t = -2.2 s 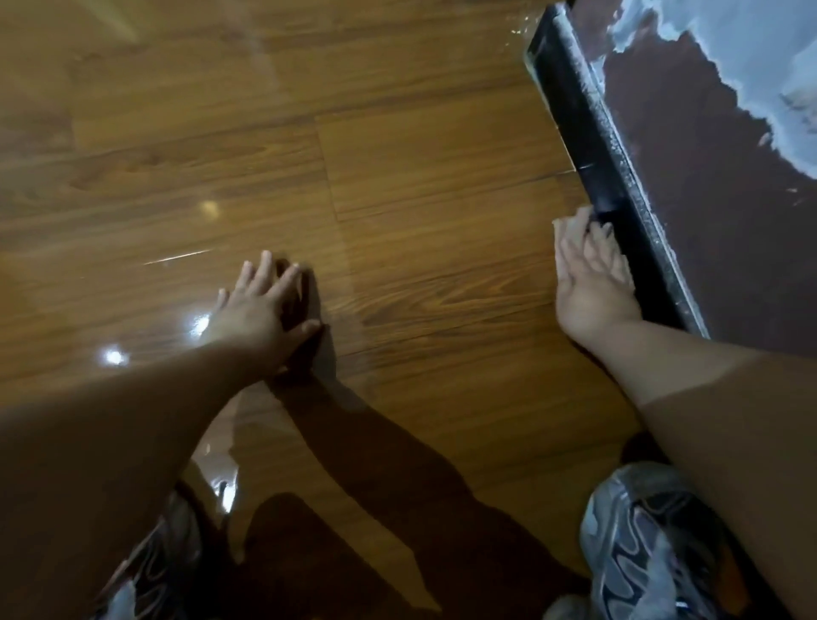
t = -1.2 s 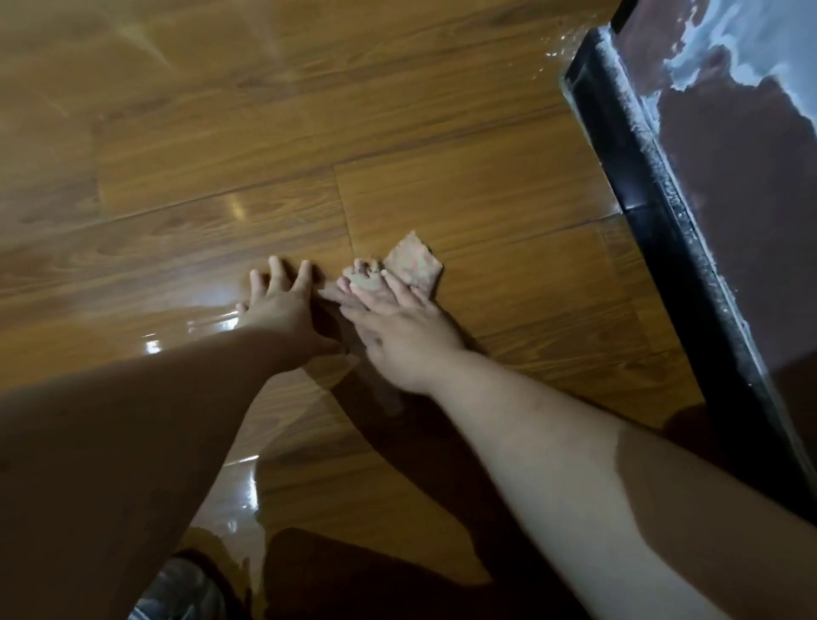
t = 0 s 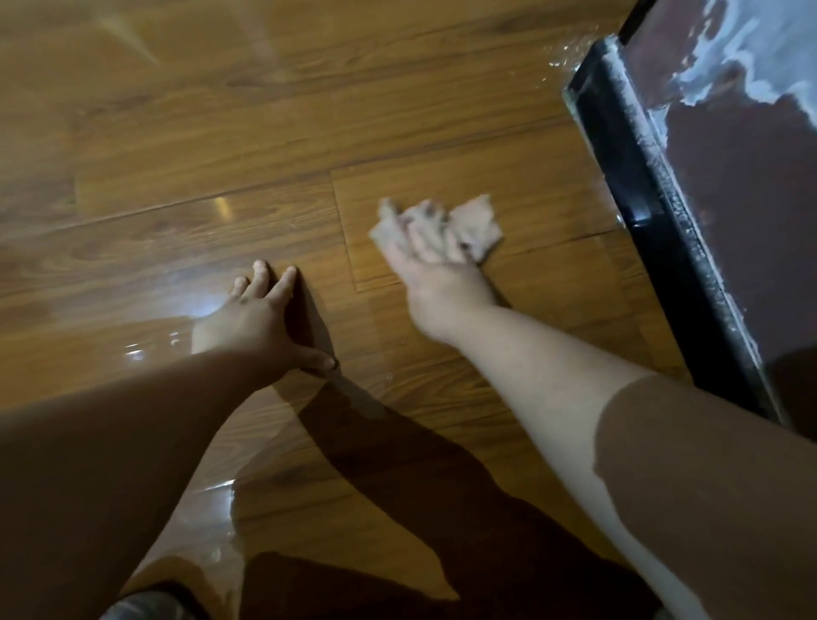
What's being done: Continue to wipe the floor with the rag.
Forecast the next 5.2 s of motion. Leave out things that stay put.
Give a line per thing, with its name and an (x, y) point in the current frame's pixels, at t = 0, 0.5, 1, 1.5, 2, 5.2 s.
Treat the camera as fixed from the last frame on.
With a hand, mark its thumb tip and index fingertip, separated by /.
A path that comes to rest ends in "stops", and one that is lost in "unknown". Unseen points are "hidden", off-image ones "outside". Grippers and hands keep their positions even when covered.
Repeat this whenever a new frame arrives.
pink patterned rag: (437, 233) (529, 191) (565, 125) (557, 107) (555, 118) (204, 334)
left hand: (334, 362)/(290, 259) (375, 263)/(324, 191) (364, 252)/(329, 171) (371, 250)/(335, 170) (308, 231)/(301, 201) (191, 321)/(209, 322)
right hand: (430, 280)/(387, 214) (496, 226)/(485, 161) (526, 158)/(539, 107) (516, 136)/(527, 87) (521, 150)/(526, 104) (230, 319)/(261, 316)

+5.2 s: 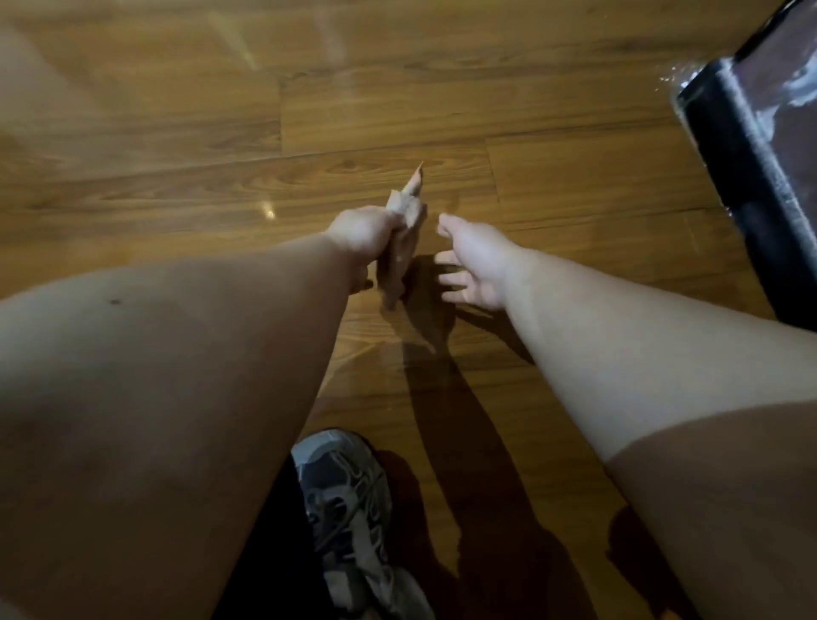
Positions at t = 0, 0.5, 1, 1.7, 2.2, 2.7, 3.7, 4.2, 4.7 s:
pink patterned rag: (402, 236) (354, 216) (356, 219) (197, 184) (178, 180) (238, 174) outside outside outside
left hand: (400, 222)/(404, 229) (323, 208)/(337, 196) (163, 280)/(157, 261) (109, 274)/(71, 222) (71, 285)/(55, 219) (7, 291)/(24, 220) outside outside outside
right hand: (437, 220)/(436, 234) (358, 223)/(355, 218) (327, 224)/(339, 212) (187, 216)/(180, 176) (155, 213)/(157, 172) (217, 196)/(234, 164) outside outside outside

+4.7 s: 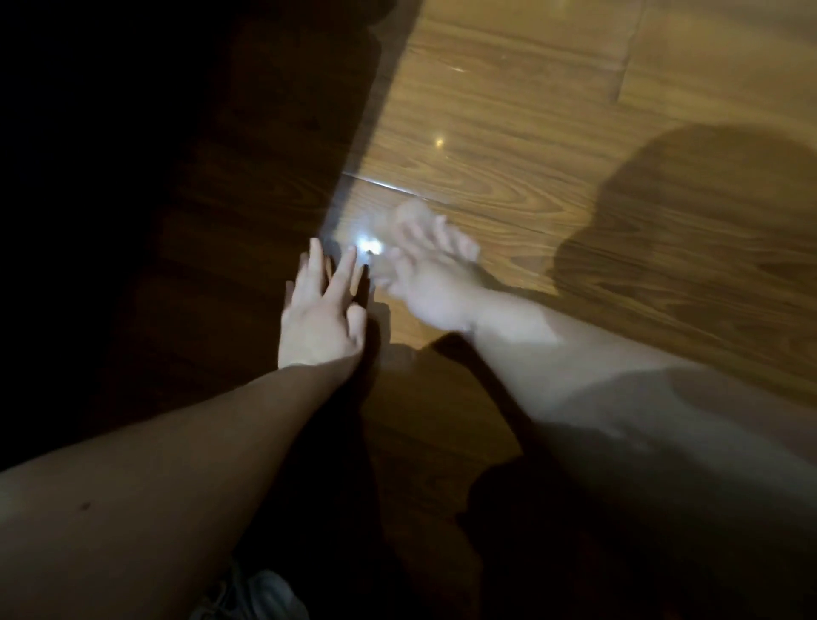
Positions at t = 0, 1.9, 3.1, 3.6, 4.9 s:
pink patterned rag: (421, 236) (193, 137) (298, 182) (498, 248) (477, 137)
left hand: (350, 301)/(346, 239) (227, 145)/(191, 123) (344, 193)/(315, 155) (390, 250)/(377, 158) (367, 257)/(335, 163)
right hand: (400, 237)/(396, 218) (440, 115)/(445, 98) (592, 201)/(597, 184) (494, 253)/(486, 210) (466, 147)/(462, 109)

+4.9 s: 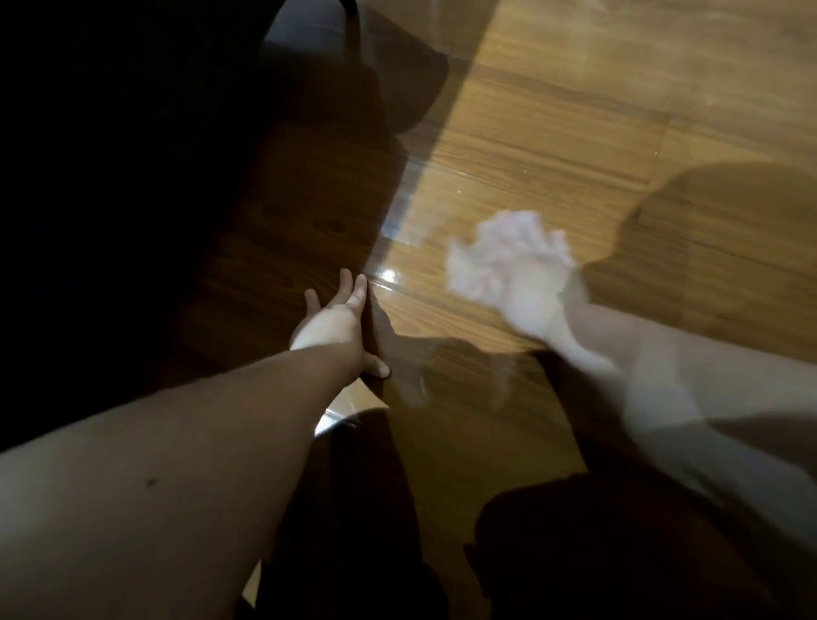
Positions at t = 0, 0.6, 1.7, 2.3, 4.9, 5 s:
pink patterned rag: (502, 256) (529, 337) (374, 164) (373, 208) (418, 29) (417, 19)
left hand: (385, 371)/(360, 272) (382, 402)/(369, 341) (344, 275)/(293, 256) (353, 214)/(307, 196) (425, 55)/(421, 19) (431, 43)/(416, 18)
right hand: (490, 266)/(488, 226) (536, 357)/(546, 305) (376, 174)/(358, 134) (510, 132)/(533, 96) (521, 143)/(543, 105) (516, 141)/(537, 103)

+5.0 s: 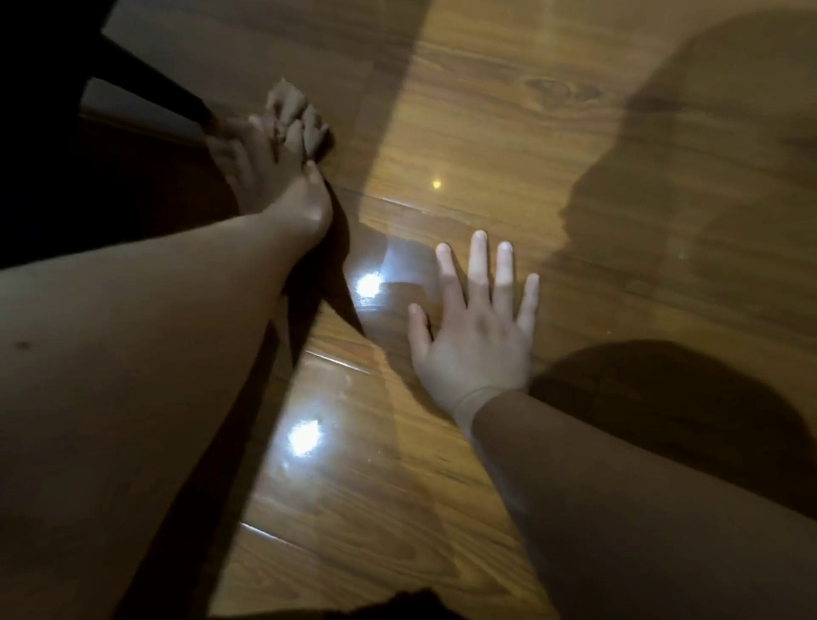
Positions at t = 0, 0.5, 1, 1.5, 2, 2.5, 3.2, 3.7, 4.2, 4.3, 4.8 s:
pink patterned rag: (281, 128) (361, 226) (515, 243) (305, 265) (605, 502) (447, 271) (494, 322) (564, 473) outside (557, 541) outside
left hand: (303, 160)/(283, 121) (370, 262)/(377, 215) (532, 293)/(539, 237) (345, 289)/(324, 248) (594, 553)/(635, 512) (482, 296)/(470, 248) (505, 362)/(510, 310) (558, 514)/(586, 462) outside (549, 587)/(578, 530) outside
right hand: (420, 306)/(446, 247) (433, 294)/(435, 247) (641, 350)/(622, 282) (662, 388)/(642, 304) (721, 457)/(693, 405) (712, 485)/(768, 433) (733, 490)/(783, 440) (802, 597)/(792, 527) outside outside outside

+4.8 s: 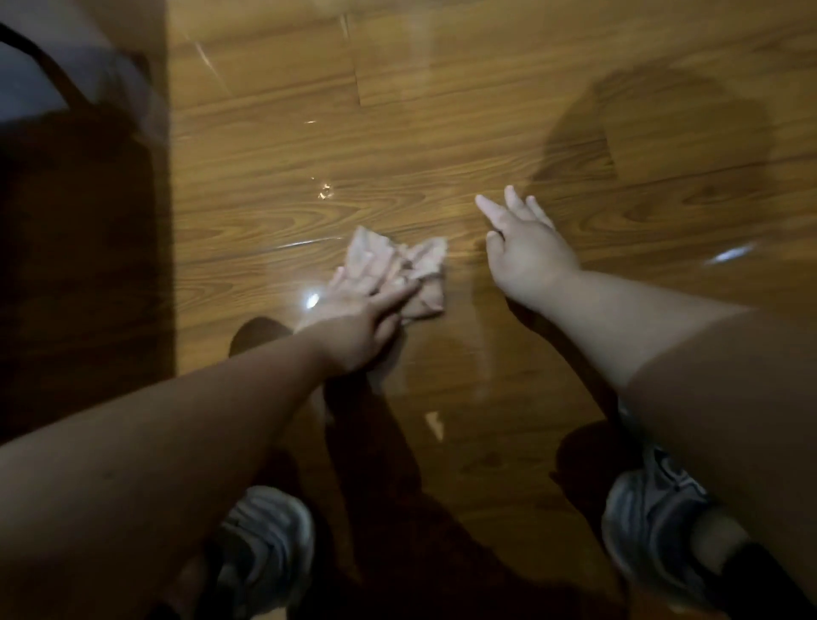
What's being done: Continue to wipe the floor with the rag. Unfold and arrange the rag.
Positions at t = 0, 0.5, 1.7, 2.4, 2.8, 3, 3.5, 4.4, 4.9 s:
pink patterned rag: (396, 271) (402, 417) outside outside outside outside outside hidden outside
left hand: (396, 312)/(415, 272) (420, 459)/(429, 403) outside outside outside outside outside unknown
right hand: (492, 228)/(478, 192) (432, 368)/(421, 333) outside outside outside outside outside unknown

